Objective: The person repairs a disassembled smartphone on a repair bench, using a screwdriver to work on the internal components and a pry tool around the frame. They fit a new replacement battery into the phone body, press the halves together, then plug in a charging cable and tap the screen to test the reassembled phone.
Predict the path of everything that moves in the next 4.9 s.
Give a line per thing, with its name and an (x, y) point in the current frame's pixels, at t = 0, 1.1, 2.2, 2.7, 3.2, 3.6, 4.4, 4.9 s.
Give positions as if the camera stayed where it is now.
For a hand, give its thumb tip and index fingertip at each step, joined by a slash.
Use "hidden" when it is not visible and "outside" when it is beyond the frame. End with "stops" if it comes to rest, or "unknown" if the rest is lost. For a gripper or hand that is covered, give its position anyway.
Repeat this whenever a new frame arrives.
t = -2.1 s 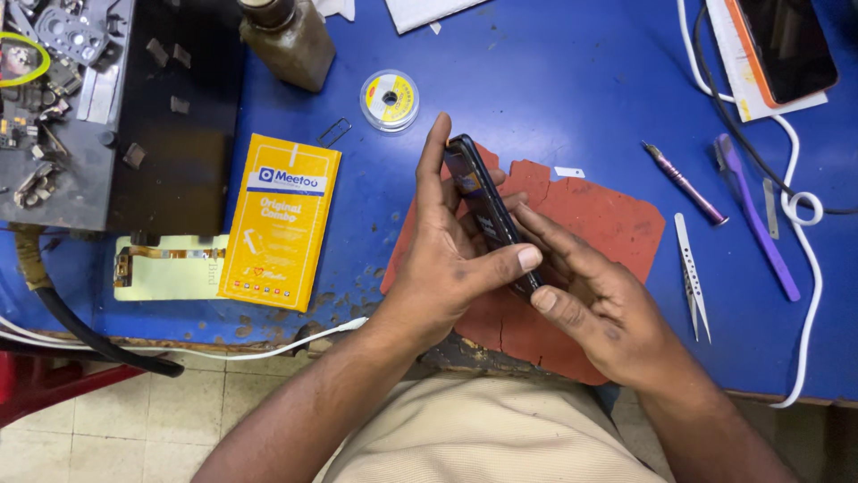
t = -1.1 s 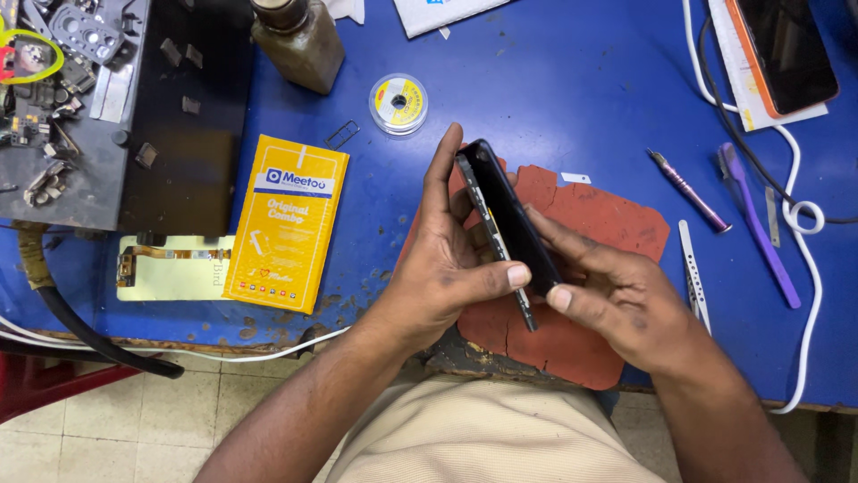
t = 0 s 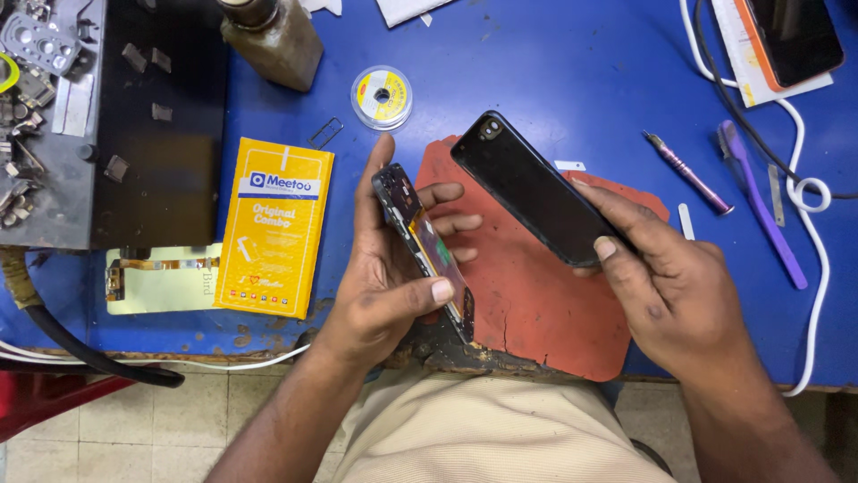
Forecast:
smartphone body with screen: (424, 250) (448, 287) (447, 253) (457, 252) (463, 254) (466, 258) (473, 257) (478, 245)
black phone back cover: (534, 190) (523, 201) (476, 238) (471, 241) (474, 246) (475, 252) (482, 250) (482, 239)
silver tweezers: (688, 228) (688, 228) (688, 228) (688, 228) (688, 228) (688, 228) (788, 269) (574, 323)
left hand: (443, 292)/(383, 141) (454, 324)/(415, 161) (471, 275)/(401, 160) (489, 277)/(409, 153) (496, 279)/(422, 172) (492, 281)/(418, 188) (496, 269)/(421, 190) (456, 223)/(426, 185)
right hand: (597, 241)/(585, 188) (579, 265)/(565, 198) (520, 301)/(510, 233) (518, 306)/(503, 244) (531, 312)/(504, 247) (535, 316)/(502, 252) (762, 281)/(782, 252) (546, 294)/(579, 296)

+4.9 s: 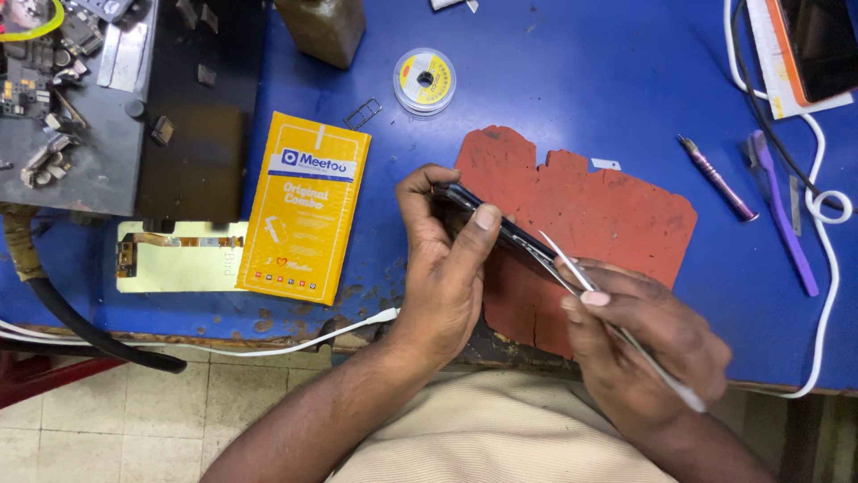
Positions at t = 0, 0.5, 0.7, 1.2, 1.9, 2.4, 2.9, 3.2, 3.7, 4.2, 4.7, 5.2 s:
smartphone body with screen: (509, 239) (512, 239) (512, 239) (511, 234) (513, 234) (519, 243) (509, 243) (510, 247) (541, 241) (571, 255) (575, 262) (539, 276)
black phone back cover: (513, 232) (516, 233) (516, 231) (515, 224) (516, 230) (520, 238) (510, 238) (511, 245) (543, 234) (571, 251) (575, 258) (539, 272)
silver tweezers: (614, 319) (596, 318) (594, 317) (552, 301) (539, 295) (593, 245) (593, 258) (588, 256) (633, 240) (678, 242) (650, 249) (630, 280)
left hand: (488, 215)/(455, 176) (492, 215)/(464, 172) (493, 217)/(468, 169) (498, 214)/(472, 171) (501, 228)/(469, 195) (500, 236)/(468, 202) (490, 233)/(486, 218) (495, 242)/(488, 229) (535, 247)/(542, 218) (562, 265)/(579, 221) (542, 281)/(538, 265) (491, 286)/(511, 258)
right hand: (577, 291)/(613, 293) (554, 287)/(586, 286) (554, 288)/(583, 286) (543, 287)/(525, 279) (533, 308)/(519, 292) (538, 273)/(560, 232) (535, 266)/(553, 243) (531, 269)/(545, 243) (573, 252)/(595, 226) (617, 252)/(634, 236) (592, 274)/(611, 246) (575, 284)/(588, 267)

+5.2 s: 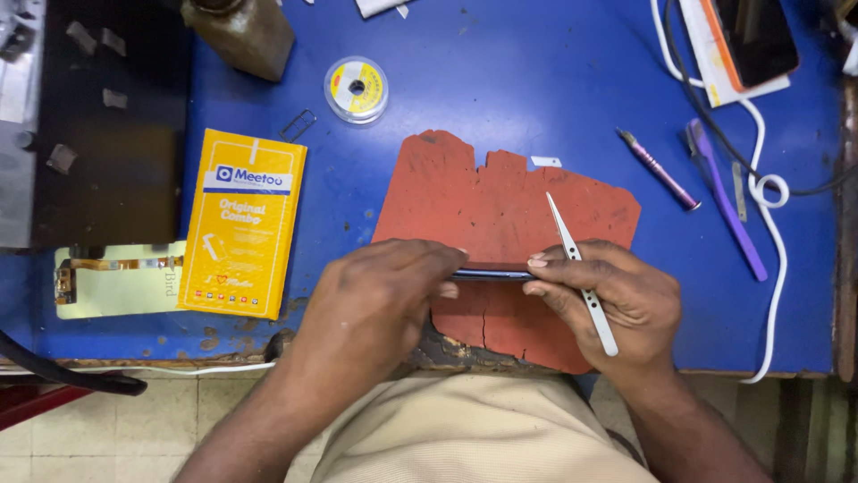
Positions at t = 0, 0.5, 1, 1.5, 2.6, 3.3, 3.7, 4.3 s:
smartphone body with screen: (491, 276) (468, 271) (509, 275) (529, 271) (482, 289) (289, 299) (261, 306) (312, 291)
black phone back cover: (491, 272) (468, 267) (510, 271) (528, 265) (482, 283) hidden hidden hidden
silver tweezers: (582, 275) (527, 271) (572, 254) (599, 266) (578, 277) (533, 198) (506, 150) (506, 150)
small black SIM tray: (299, 125) (299, 125) (299, 125) (299, 125) (299, 125) (299, 125) (340, 178) (416, 277)
left hand: (441, 290)/(458, 261) (430, 287)/(455, 245) (444, 286)/(481, 247) (464, 276)/(482, 243) (450, 317)/(451, 276) (330, 340)/(323, 288) (315, 334)/(296, 293) (359, 309)/(321, 275)
right hand: (530, 282)/(541, 265) (494, 283)/(501, 258) (520, 282)/(539, 246) (557, 286)/(569, 254) (532, 289)/(541, 264) (440, 120)/(416, 101) (352, 120)/(321, 89) (456, 273)/(476, 231)

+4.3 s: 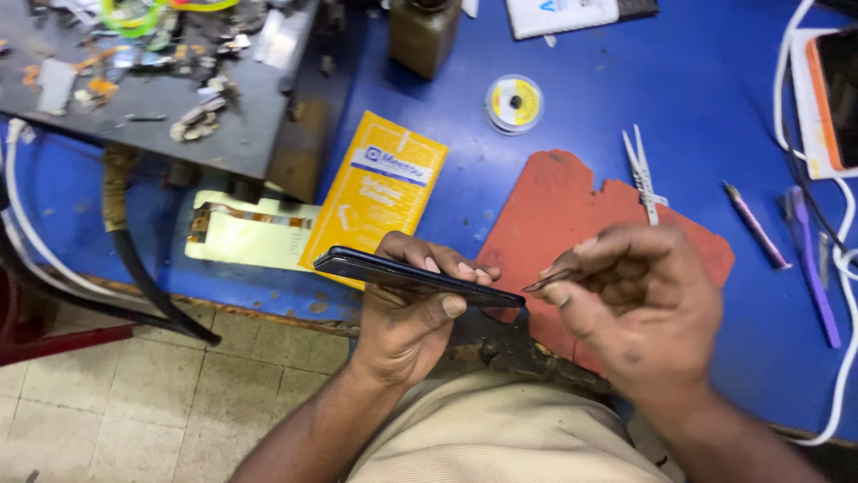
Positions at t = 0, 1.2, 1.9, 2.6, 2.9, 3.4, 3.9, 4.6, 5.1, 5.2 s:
smartphone body with screen: (418, 278) (445, 275) (547, 295) (534, 320) (518, 280) (513, 267) (540, 280) (662, 209) (629, 230) (604, 217)
white charging cable: (80, 284) (80, 284) (80, 284) (80, 284) (80, 284) (80, 284) (80, 284) (19, 307) (165, 345) (144, 360)
left hand: (462, 303)/(427, 264) (504, 310)/(479, 267) (504, 300)/(508, 274) (513, 300)/(515, 273) (519, 262)/(512, 199) (517, 243)/(520, 189) (513, 224)/(557, 209) (182, 255)/(137, 250) (313, 337)/(337, 337) (334, 358)/(362, 359)
right hand: (563, 286)/(593, 250) (548, 316)/(563, 280) (590, 312)/(617, 270) (561, 338)/(561, 280) (546, 311)/(571, 245) (544, 317)/(553, 249) (546, 314)/(544, 258) (636, 225)/(655, 184) (622, 274)/(625, 228) (595, 278)/(601, 215)

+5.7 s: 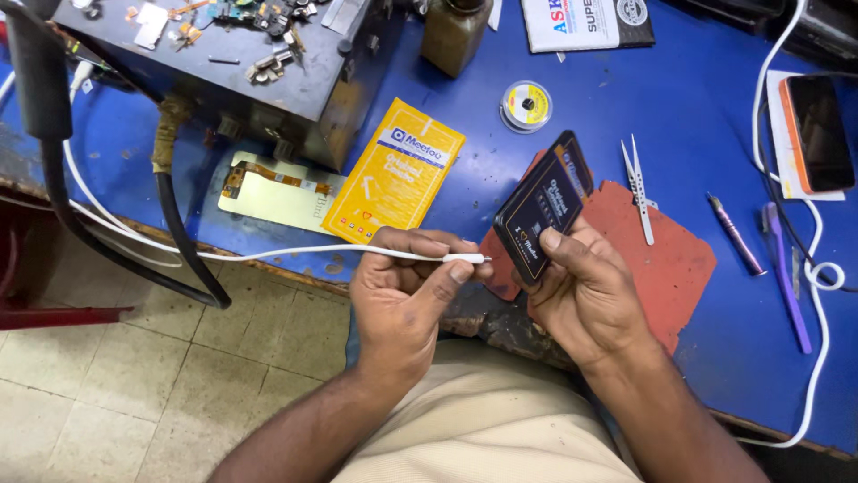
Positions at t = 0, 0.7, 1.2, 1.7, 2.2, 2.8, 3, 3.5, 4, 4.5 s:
smartphone body with screen: (544, 208) (521, 205) (532, 210) (540, 207) (525, 218) (494, 228) (451, 231) (451, 239) (426, 191) (407, 182)
white charging cable: (255, 255) (247, 253) (241, 267) (249, 266) (258, 264) (264, 274) (252, 282) (237, 291) (216, 280) (244, 290)
left hand: (463, 268)/(440, 254) (471, 279)/(447, 271) (456, 276)/(433, 273) (454, 307)/(448, 258) (421, 297)/(414, 286) (392, 269)/(421, 240) (383, 215)/(457, 222) (397, 227)/(463, 236) (357, 238)/(344, 196) (412, 283)/(363, 209)
right hand: (549, 233)/(538, 205) (530, 232)/(514, 199) (516, 245)/(519, 212) (506, 252)/(523, 218) (487, 270)/(504, 221) (467, 283)/(477, 221) (449, 280)/(484, 172) (470, 274)/(488, 200) (443, 219)/(458, 169) (451, 203)/(467, 149)

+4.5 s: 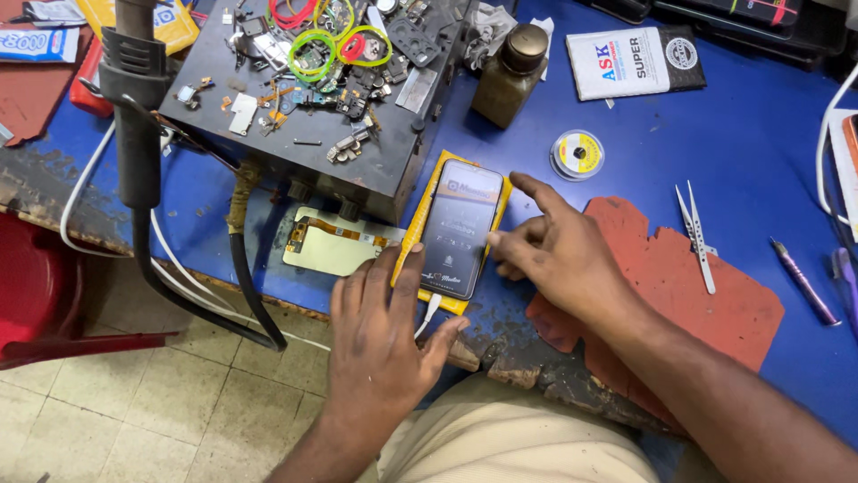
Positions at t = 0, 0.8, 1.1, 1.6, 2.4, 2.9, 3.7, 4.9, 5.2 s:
left hand: (462, 325)/(416, 255) (535, 404)/(538, 382) (525, 405)/(537, 380) (525, 408)/(535, 381) (526, 407)/(536, 383) (527, 407)/(533, 388) (528, 429)/(535, 410) stops
right hand: (496, 243)/(510, 188) (497, 251)/(467, 222) (506, 260)/(481, 233) (502, 267)/(476, 239) (514, 282)/(482, 260) (512, 301)/(474, 279) (520, 313)/(484, 289) (500, 273)/(469, 238) (508, 263)/(479, 232)

